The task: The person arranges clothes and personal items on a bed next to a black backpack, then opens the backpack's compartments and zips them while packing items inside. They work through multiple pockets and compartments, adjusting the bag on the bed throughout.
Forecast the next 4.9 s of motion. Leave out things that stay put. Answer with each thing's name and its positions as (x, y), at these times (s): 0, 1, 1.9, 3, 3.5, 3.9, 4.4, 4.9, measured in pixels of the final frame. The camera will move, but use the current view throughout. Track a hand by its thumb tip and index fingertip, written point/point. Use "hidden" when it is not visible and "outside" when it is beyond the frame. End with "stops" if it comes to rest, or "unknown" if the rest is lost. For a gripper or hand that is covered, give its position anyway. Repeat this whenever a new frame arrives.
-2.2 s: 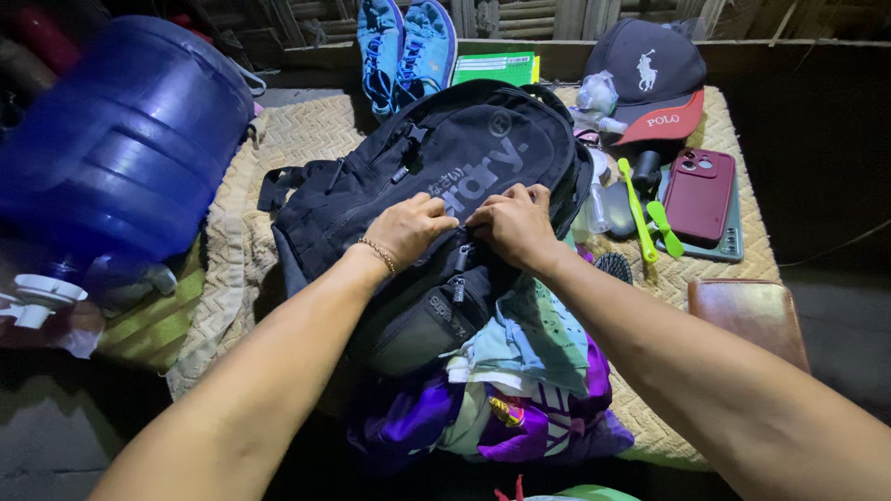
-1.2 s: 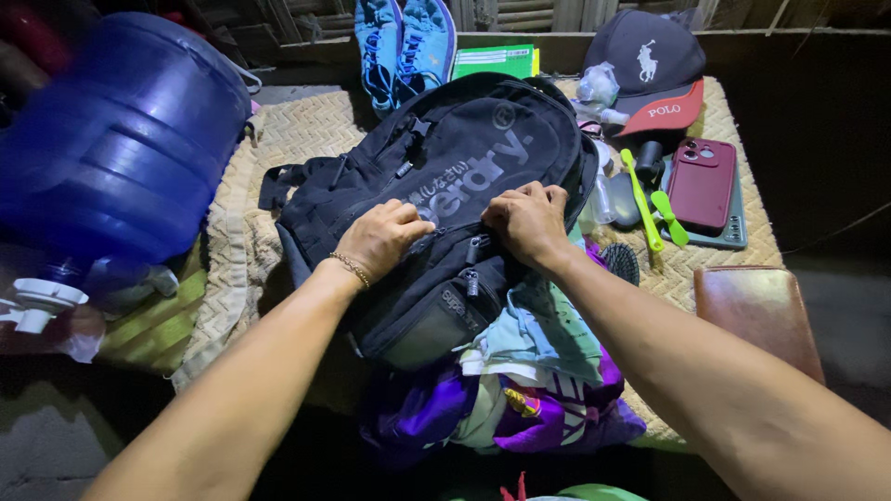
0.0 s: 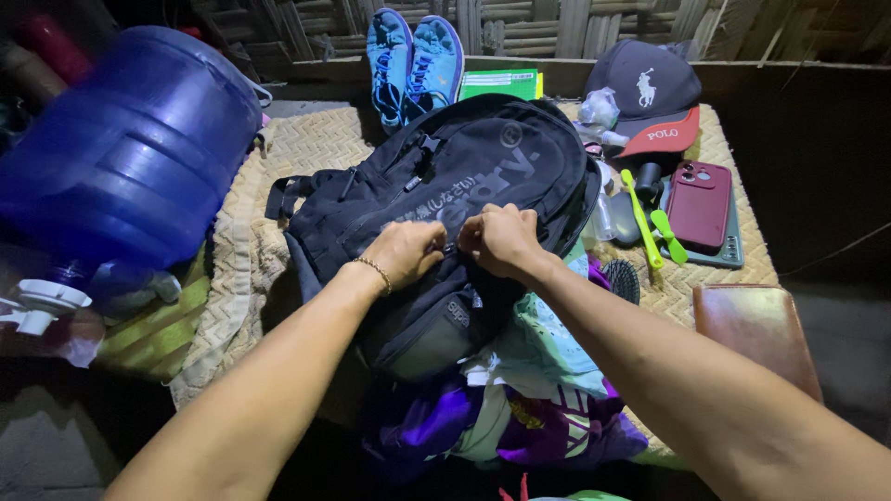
left hand: (440, 255)/(438, 244) (426, 259)/(421, 250) (417, 247)/(422, 233) (406, 250)/(410, 246) (408, 249)/(401, 252) (405, 255)/(402, 258) (384, 270)/(381, 272) (368, 273)/(364, 275)
right hand: (474, 250)/(466, 244) (480, 250)/(478, 243) (440, 247)/(444, 239) (428, 256)/(430, 250) (431, 253)/(430, 247) (433, 258)/(438, 251) stops

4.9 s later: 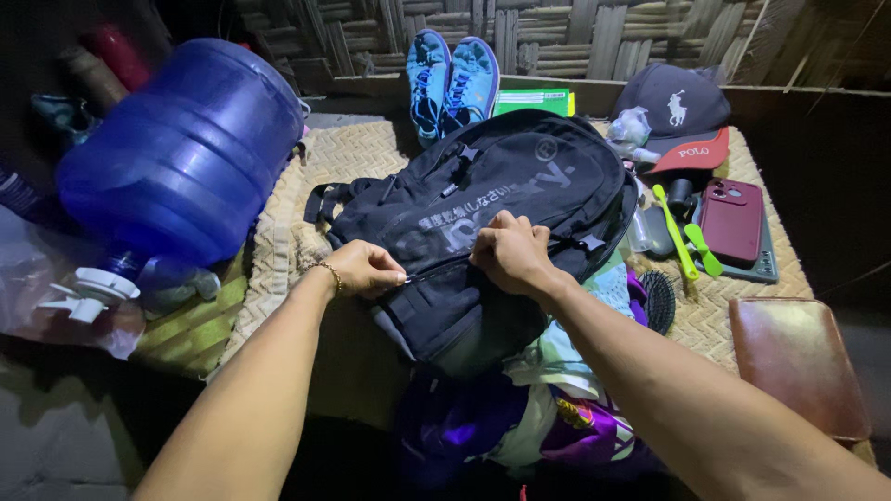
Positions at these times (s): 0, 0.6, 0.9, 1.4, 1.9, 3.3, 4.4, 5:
black Superdry backpack: (476, 237) (479, 242) (481, 251) (490, 262) (487, 259) (483, 255) stops
left hand: (405, 278)/(401, 281) (428, 238)/(422, 233) (452, 210)/(448, 204) (466, 197)/(464, 197) (466, 190)/(455, 205) (449, 185)/(442, 208) (457, 189)/(445, 211) (443, 193)/(436, 213)
right hand: (474, 261)/(477, 257) (486, 245)/(475, 229) (487, 219)/(483, 209) (488, 200)/(495, 185) (478, 176)/(481, 152) (482, 168)/(491, 183) (467, 176)/(481, 195) (466, 171)/(479, 186)

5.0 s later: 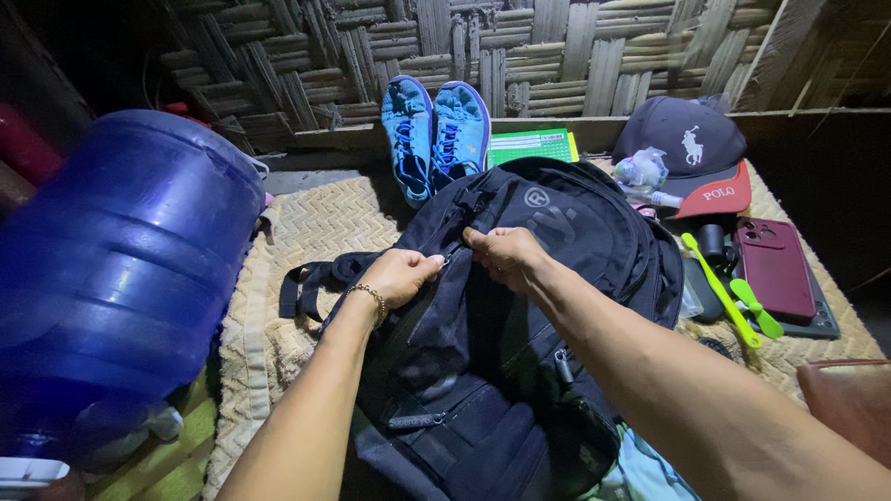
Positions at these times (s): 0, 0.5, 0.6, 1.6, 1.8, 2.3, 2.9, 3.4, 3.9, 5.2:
black Superdry backpack: (497, 323) (498, 320) (498, 321) (507, 316) (507, 317) (509, 315) stops
left hand: (441, 261)/(433, 283) (437, 265)/(426, 290) (436, 267)/(425, 291) (461, 269)/(444, 283) (469, 260)/(442, 273) (468, 255)/(449, 263) (459, 260)/(439, 286) (447, 272)/(435, 295) (440, 275)/(433, 294) (439, 284)/(420, 306)
right hand: (464, 232)/(481, 248) (467, 228)/(482, 247) (468, 228)/(484, 247) (461, 239)/(473, 263) (467, 243)/(472, 262) (474, 231)/(492, 261) (462, 233)/(471, 257) (464, 237)/(477, 252) (433, 261)/(443, 284) (442, 256)/(455, 283)

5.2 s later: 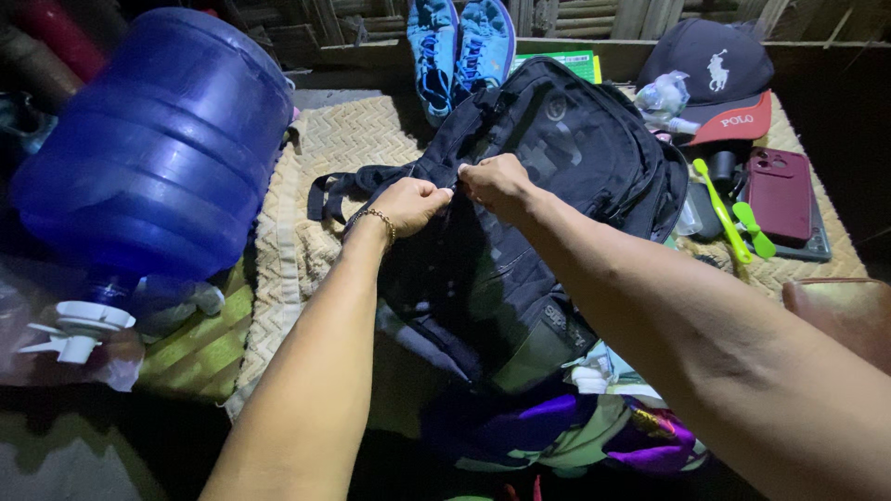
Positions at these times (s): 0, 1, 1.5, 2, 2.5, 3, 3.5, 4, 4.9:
black Superdry backpack: (518, 220) (520, 218) (522, 216) (522, 219) (520, 221) (523, 223) (503, 226) (499, 221) (499, 185)
left hand: (454, 192)/(436, 213) (451, 197)/(432, 213) (459, 199)/(437, 217) (443, 217)/(418, 236) (427, 237)/(401, 252) (412, 259)/(378, 265) (630, 296)/(585, 238) (558, 200)/(542, 209) (511, 219)/(497, 195)
right hand: (459, 166)/(469, 191) (447, 161)/(463, 196) (447, 183)/(457, 198) (448, 180)/(459, 197) (450, 180)/(464, 196) (452, 178)/(469, 197) (616, 173)/(617, 182) (628, 206)/(620, 216) (544, 203)/(572, 170)

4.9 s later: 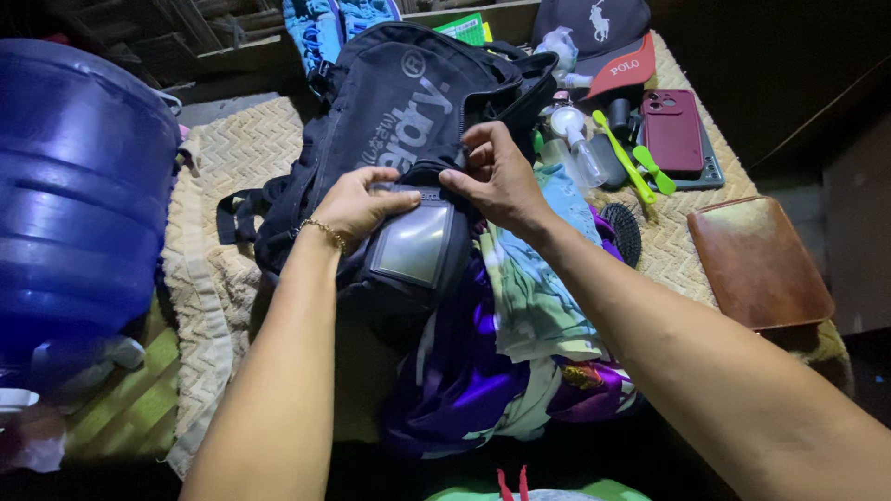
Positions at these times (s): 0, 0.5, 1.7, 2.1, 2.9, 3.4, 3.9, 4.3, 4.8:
black Superdry backpack: (397, 167) (388, 160) (400, 169) (402, 169) (414, 177) (406, 170) (403, 171) stops
left hand: (416, 198)/(403, 177) (411, 188)/(396, 152) (450, 202)/(452, 181) (452, 203)/(455, 174) (453, 172)/(422, 192) (414, 150)/(378, 155) (433, 140)/(411, 140) (459, 163)/(438, 184) (429, 150)/(411, 171)
right hand: (441, 177)/(463, 139) (404, 140)/(414, 148) (447, 172)/(445, 163) (462, 180)/(460, 178) (460, 195)/(463, 195) (457, 188)/(464, 188) (467, 179)/(472, 179) (462, 189)/(470, 191) (455, 194)/(460, 196)

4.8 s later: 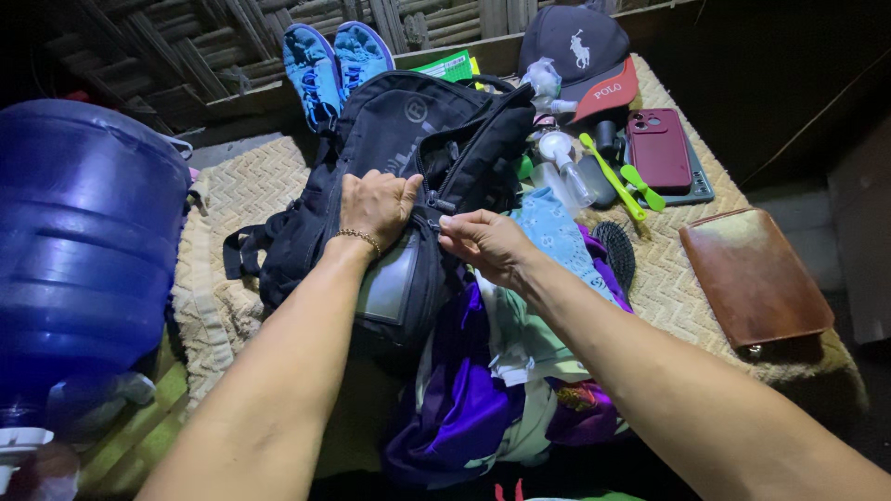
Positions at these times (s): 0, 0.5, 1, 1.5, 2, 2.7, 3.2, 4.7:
left hand: (420, 180)/(405, 201) (435, 202)/(416, 208) (408, 220)/(394, 213) (386, 195)/(372, 206) (374, 190)/(363, 201) (363, 188)/(360, 205) (355, 185)/(355, 200) (356, 192)/(347, 213)
right hand: (447, 221)/(453, 222) (438, 208)/(443, 210) (434, 208)/(437, 207) (404, 220)/(409, 209) (400, 227)/(407, 217) (386, 219)/(391, 209) (378, 224)/(385, 215) (370, 228)/(376, 217)

